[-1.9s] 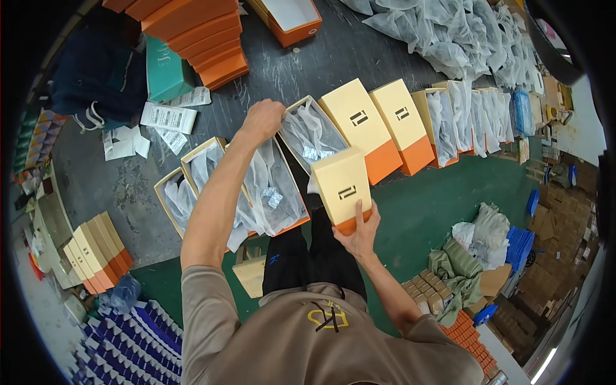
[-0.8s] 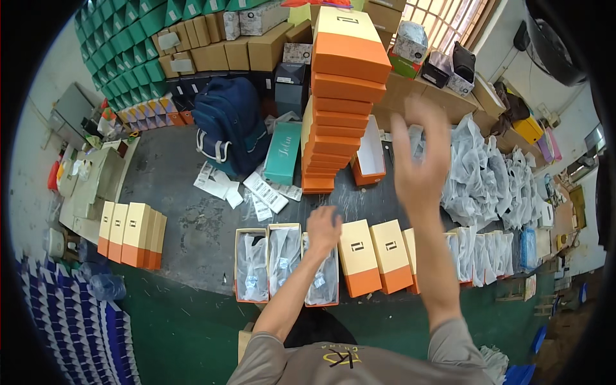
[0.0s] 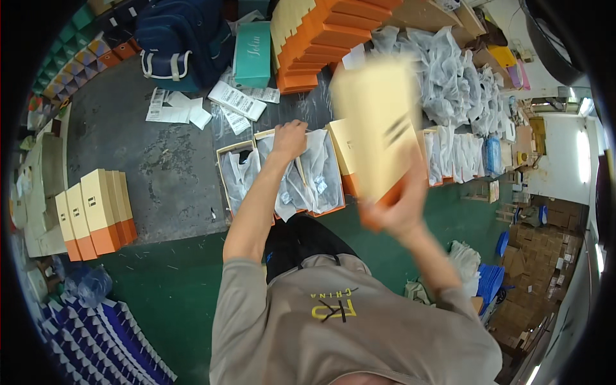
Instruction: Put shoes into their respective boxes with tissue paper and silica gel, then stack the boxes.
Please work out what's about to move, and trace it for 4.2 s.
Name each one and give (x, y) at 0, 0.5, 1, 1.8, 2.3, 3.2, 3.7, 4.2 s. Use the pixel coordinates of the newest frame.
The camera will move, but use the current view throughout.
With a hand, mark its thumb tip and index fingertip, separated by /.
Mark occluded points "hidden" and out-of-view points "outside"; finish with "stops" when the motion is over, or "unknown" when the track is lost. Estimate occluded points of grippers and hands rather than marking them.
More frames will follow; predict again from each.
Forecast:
cream and orange shoebox lid: (378, 135) (333, 207) (331, 194) (325, 162) stops
cream and orange shoebox lid: hidden hidden hidden outside (315, 200) (284, 167) (287, 172) (287, 172)
cream and orange shoebox lid: hidden hidden hidden hidden hidden hidden outside (262, 184)
shoebox with tissue-wrapped shoes: (322, 171) (317, 158) (319, 153) hidden hidden hidden hidden hidden
shoebox with tissue-wrapped shoes: (239, 176) (239, 176) (239, 176) (239, 176) (239, 176) (239, 176) (239, 176) (244, 190)
left hand: (303, 134)/(304, 127) (297, 131)/(296, 132) (313, 132)/(303, 136) (295, 103)/(291, 99) (273, 139)/(274, 135) (284, 148)/(270, 138) (264, 129)/(260, 119) (228, 152)/(230, 145)
right hand: (374, 186)/(414, 144) (327, 239)/(345, 213) (323, 225)/(340, 199) outside (307, 236)/(334, 200) (275, 185)/(290, 159) outside (267, 234)/(295, 183)

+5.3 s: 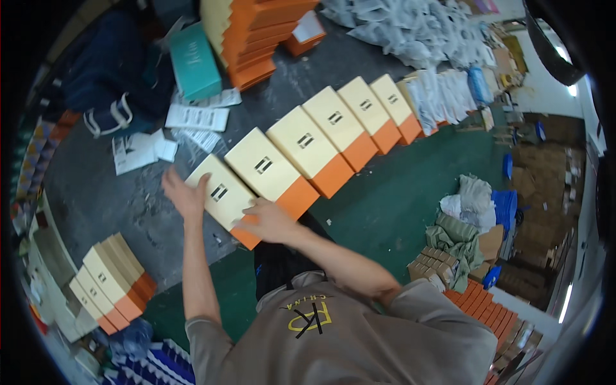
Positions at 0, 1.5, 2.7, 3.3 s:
cream and orange shoebox lid: (340, 128) (339, 139) (237, 184) (92, 329)
cream and orange shoebox lid: (225, 200) (224, 188) hidden hidden
closed cream and orange shoebox: (370, 115) (368, 124) (275, 164) (99, 310)
closed cream and orange shoebox: (396, 108) (388, 122) (319, 144) (135, 253)
left hand: (204, 175)/(170, 171) (350, 143)/(323, 158) (213, 205)/(213, 198) (86, 349)/(88, 325)
right hand: (250, 220)/(258, 191) (392, 120)/(390, 117) (328, 147)/(310, 152) (150, 243)/(146, 239)

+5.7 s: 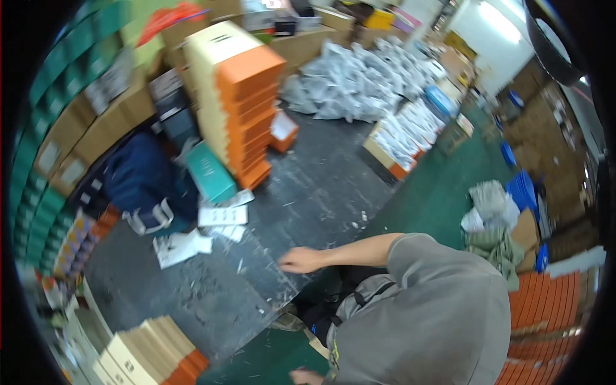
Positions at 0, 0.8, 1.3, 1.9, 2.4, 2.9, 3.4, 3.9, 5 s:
shoebox with tissue-wrapped shoes: (390, 152) (390, 152) (393, 161) (357, 196) (304, 244) (325, 232) (319, 231) (313, 230) hidden
shoebox with tissue-wrapped shoes: (400, 139) (400, 139) (399, 153) (376, 167) (340, 188) stops
shoebox with tissue-wrapped shoes: (412, 129) (412, 129) (414, 143) (395, 159) (363, 173) stops
shoebox with tissue-wrapped shoes: (421, 121) (421, 121) (422, 134) (406, 146) (374, 157) stops
shoebox with tissue-wrapped shoes: hidden (435, 123) (425, 125) (413, 134) (382, 142) stops
shoebox with tissue-wrapped shoes: hidden (443, 117) (433, 124) (421, 132) (397, 131) stops
cream and orange shoebox lid: (234, 52) (234, 52) (234, 52) (234, 52) (234, 52) (244, 58) (362, 250) (344, 252) (284, 251)
left hand: (286, 375)/(287, 378) (398, 186)/(389, 185) (404, 174)/(388, 169) (367, 213)/(356, 211) (307, 260)/(302, 264) (336, 248)/(325, 249) (287, 213)/(286, 206) (297, 207)/(294, 215) (263, 227)/(250, 223)
right hand: (284, 272)/(288, 270) (436, 133)/(439, 127) (436, 128)/(436, 124) (421, 141)/(420, 141) (366, 128)/(365, 114) (228, 45)/(255, 12) (376, 275)/(375, 243) (356, 274)/(354, 244) (229, 61)/(254, 31)

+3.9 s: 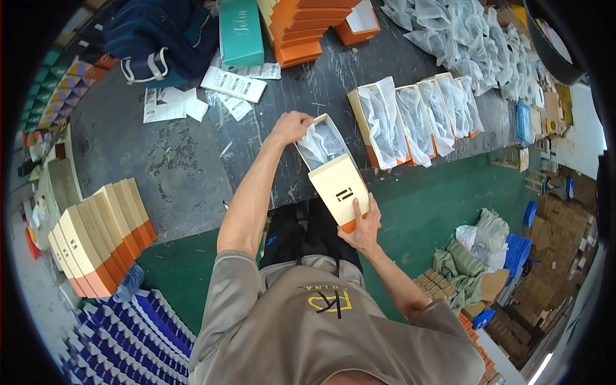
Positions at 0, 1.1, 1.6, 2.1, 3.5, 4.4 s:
cream and orange shoebox lid: (342, 193) (274, 160) (266, 157) stops
cream and orange shoebox lid: hidden hidden (471, 82) (392, 182) (344, 136) (312, 135)
left hand: (318, 114)/(309, 119) (263, 118)/(252, 106) (355, 84)/(358, 77) (335, 99)/(345, 90) (369, 150)/(362, 123) (396, 83)/(395, 70)

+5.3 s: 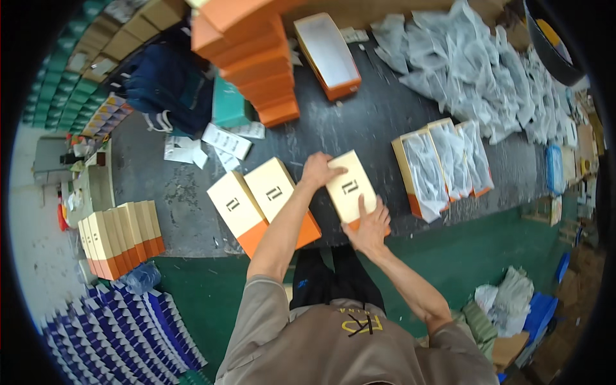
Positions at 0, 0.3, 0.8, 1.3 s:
cream and orange shoebox lid: (354, 193) (332, 198) stops
cream and orange shoebox lid: (241, 10) (241, 10) (401, 21) (430, 232)
left hand: (342, 172)/(327, 161) (344, 201)/(346, 172) (355, 136)/(354, 125) (397, 140)/(408, 134)
right hand: (345, 227)/(360, 197) (224, 23)/outside (396, 93)/(455, 22) (416, 257)/(442, 238)

